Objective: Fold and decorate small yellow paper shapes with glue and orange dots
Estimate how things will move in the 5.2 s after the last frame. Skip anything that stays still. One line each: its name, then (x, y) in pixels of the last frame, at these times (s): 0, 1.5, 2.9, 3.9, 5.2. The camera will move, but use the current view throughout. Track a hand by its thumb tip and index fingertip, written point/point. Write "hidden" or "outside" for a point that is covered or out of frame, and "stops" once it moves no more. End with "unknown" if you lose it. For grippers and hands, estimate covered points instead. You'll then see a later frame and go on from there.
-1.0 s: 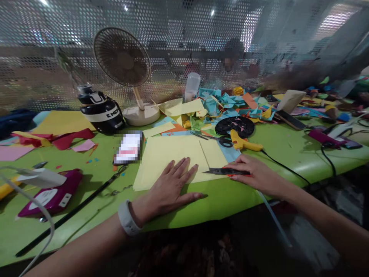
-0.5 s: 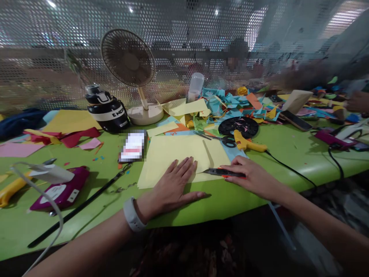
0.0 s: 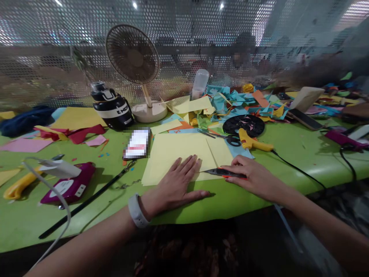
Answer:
red utility knife: (225, 172) (222, 172) (209, 174) (198, 177) (175, 188)
left hand: (206, 196)/(202, 162) (198, 197)/(195, 163) (175, 163)/(183, 153) stops
right hand: (228, 178)/(220, 168) (225, 176)/(217, 167) (210, 178)/(204, 169) (203, 181)/(196, 172) (185, 192)/(179, 184)

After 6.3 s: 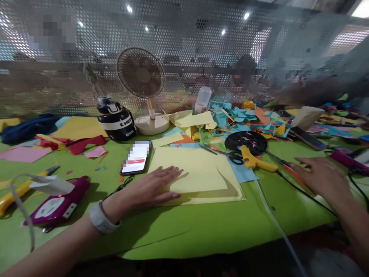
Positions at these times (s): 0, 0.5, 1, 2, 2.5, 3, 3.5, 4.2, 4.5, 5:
red utility knife: (291, 168) (298, 174) stops
folded pale yellow paper piece: (196, 171) (194, 170) (198, 174) (197, 169) (197, 161) (198, 168) (192, 155) (188, 152) (188, 148) (184, 149)
left hand: (176, 196)/(184, 171) (175, 190)/(183, 179) (186, 188)/(186, 191) (186, 170)/(181, 172) (186, 162)/(195, 165) (187, 153)/(201, 162) (182, 160)/(185, 158) (171, 157)/(177, 153) (193, 161)/(189, 156) (198, 162)/(190, 155)
right hand: (287, 161)/(290, 162) (215, 174)/(209, 175) (211, 182)/(213, 186) (207, 168)/(207, 165) (206, 164)/(203, 157) (212, 181)/(207, 187) (217, 163)/(218, 165) (214, 153)/(217, 158) (213, 154)/(217, 159) (209, 156)/(211, 159)

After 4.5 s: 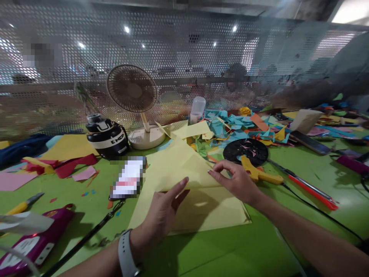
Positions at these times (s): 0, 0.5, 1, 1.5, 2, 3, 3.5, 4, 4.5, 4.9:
folded pale yellow paper piece: (182, 167) (178, 167) (178, 168) (180, 170) (180, 171) (169, 160) stops
left hand: (187, 182)/(183, 175) (194, 182)/(186, 172) (195, 183)/(188, 175) (194, 183)/(187, 174) (194, 183)/(186, 175) (176, 169)/(167, 160) (175, 169)/(165, 161) (173, 170)/(165, 163) stops
right hand: (210, 172)/(214, 176) (205, 174)/(208, 176) (205, 173)/(211, 181) (204, 173)/(212, 182) (204, 174)/(213, 183) (204, 176)/(208, 182) (205, 176)/(209, 183) (207, 172)/(210, 178) stops

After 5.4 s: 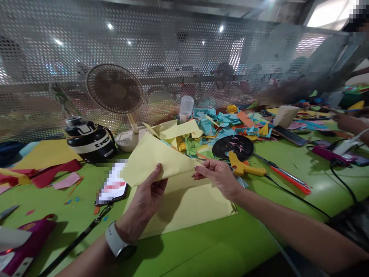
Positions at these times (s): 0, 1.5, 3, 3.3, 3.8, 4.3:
folded pale yellow paper piece: (153, 160) (162, 162) (178, 184) (179, 182) (176, 182) (172, 184)
left hand: (160, 169)/(151, 162) (163, 167)/(156, 164) (168, 182)/(176, 175) (178, 186)/(175, 174) (187, 196)/(176, 173) (187, 200)/(177, 173)
right hand: (195, 168)/(196, 172) (198, 182)/(204, 188) (196, 206)/(196, 210) (197, 209)/(198, 214) (194, 205)/(200, 210) (181, 201)/(175, 183)

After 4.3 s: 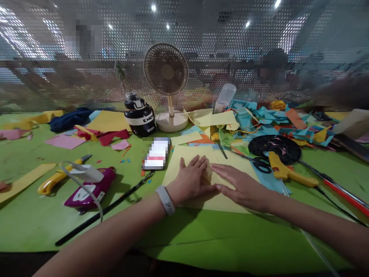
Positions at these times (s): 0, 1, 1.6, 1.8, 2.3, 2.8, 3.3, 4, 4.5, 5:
folded pale yellow paper piece: (206, 169) (205, 171) (207, 166) (205, 163) (203, 162) (212, 150) (206, 193) (208, 189) (202, 174) (203, 170)
left hand: (221, 188)/(210, 161) (209, 176)/(195, 154) (181, 152)/(188, 142) (185, 154)/(185, 149) (197, 157)/(193, 174) (198, 154)/(198, 153) (187, 190)/(202, 188) (189, 190)/(203, 186) (177, 174)/(189, 162) (224, 255)/(220, 190)
right hand: (216, 187)/(209, 169) (236, 246)/(219, 192) (228, 206)/(220, 183) (220, 187)/(221, 178) (225, 186)/(225, 189) (236, 170)/(254, 134) (228, 186)/(220, 186) (230, 200)/(220, 195) (216, 176)/(233, 183) (215, 176)/(229, 182)

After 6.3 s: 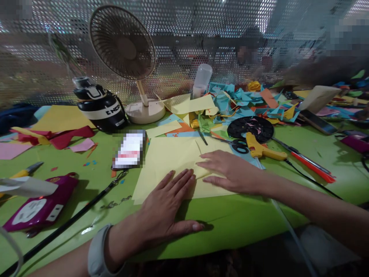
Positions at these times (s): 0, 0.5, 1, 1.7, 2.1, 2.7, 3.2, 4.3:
right hand: (205, 180)/(198, 166) (210, 201)/(201, 173) (210, 202)/(201, 173) (210, 198)/(201, 173) (211, 198)/(202, 173) (191, 181)/(201, 180) (193, 186)/(207, 180) (194, 183)/(208, 177)

